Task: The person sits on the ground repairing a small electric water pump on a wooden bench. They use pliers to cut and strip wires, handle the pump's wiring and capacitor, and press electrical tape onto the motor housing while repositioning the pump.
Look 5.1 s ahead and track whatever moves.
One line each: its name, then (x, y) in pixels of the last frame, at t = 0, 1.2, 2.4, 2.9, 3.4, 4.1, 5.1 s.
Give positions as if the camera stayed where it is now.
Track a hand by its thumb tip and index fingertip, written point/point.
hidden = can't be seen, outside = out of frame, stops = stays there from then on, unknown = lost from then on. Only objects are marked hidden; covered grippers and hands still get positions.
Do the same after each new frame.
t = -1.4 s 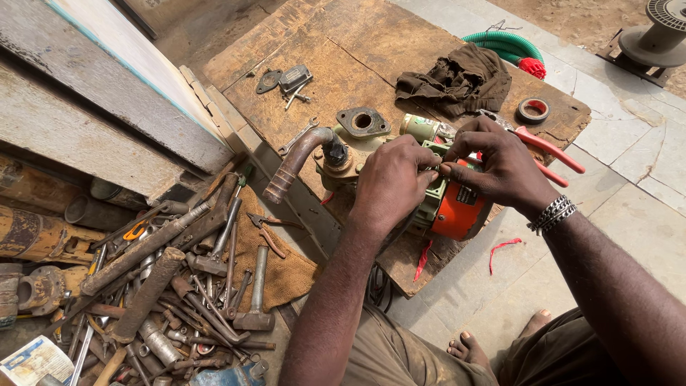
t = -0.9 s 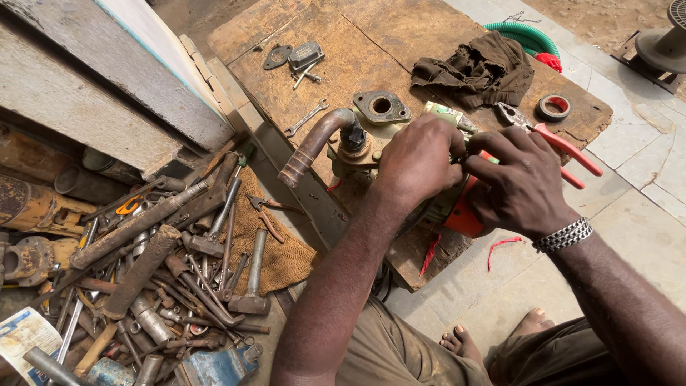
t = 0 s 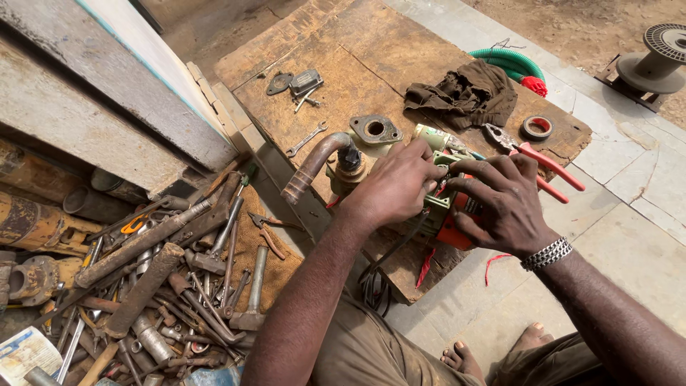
roll of black electrical tape: (536, 128) (536, 128) (536, 128) (520, 122) (525, 127) (440, 216) (419, 220)
black power cord with wire ends: (422, 217) (434, 213) (396, 210) (409, 215) stops
left hand: (435, 188)/(444, 172) (433, 220)/(431, 187) (387, 216)/(377, 189) (392, 218)/(377, 197) (412, 231)/(395, 194) (442, 229)/(429, 199) (357, 206)/(366, 209)
right hand: (456, 212)/(449, 185) (470, 203)/(452, 179) (435, 211)/(432, 195) (503, 132)/(516, 103) (505, 128)/(522, 125) (453, 237)/(460, 219) (403, 247)/(420, 236)

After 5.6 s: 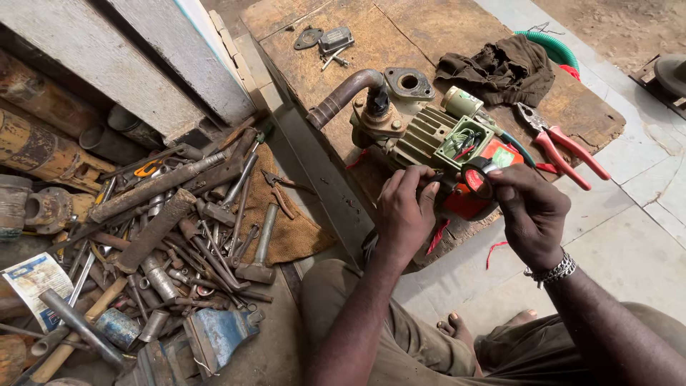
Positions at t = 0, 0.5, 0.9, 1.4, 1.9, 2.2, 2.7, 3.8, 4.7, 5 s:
roll of black electrical tape: (478, 179) (472, 179) (443, 192) (434, 185) (442, 187) (453, 195) (448, 203) (443, 197) (446, 205) (444, 207)
black power cord with wire ends: (437, 178) (436, 174) (427, 175) (426, 170) (429, 174) stops
left hand: (436, 184)/(429, 170) (431, 179)/(428, 168) (415, 173)/(413, 164) (416, 171)/(415, 161) (415, 182)/(420, 166) (418, 179)/(423, 167) (421, 186)/(423, 166) stops
right hand: (499, 187)/(494, 175) (471, 192)/(485, 170) (428, 207)/(438, 187) (423, 199)/(432, 184) (428, 199)/(441, 183) (435, 202)/(449, 186) (432, 213)/(443, 199) (426, 206)/(443, 193) (430, 218)/(438, 197) (428, 220)/(436, 197)

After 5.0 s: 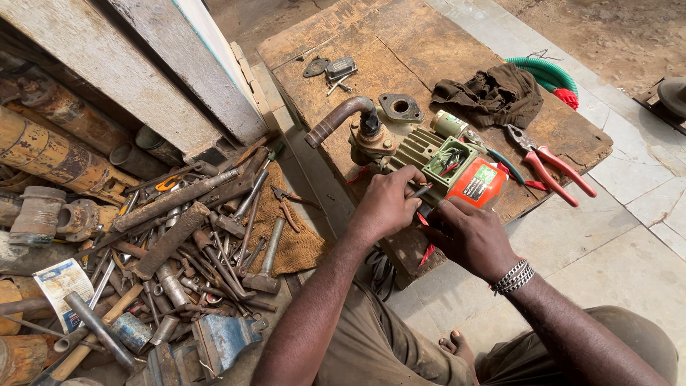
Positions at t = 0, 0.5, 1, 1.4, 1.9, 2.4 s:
roll of black electrical tape: (437, 220) (449, 219) (441, 207) (440, 200) (443, 203) (432, 186)
right hand: (426, 233)/(432, 212) (434, 231)/(450, 216) (429, 220)/(443, 206) (434, 219)/(449, 209) (444, 219)/(458, 203) (441, 203)/(448, 173)

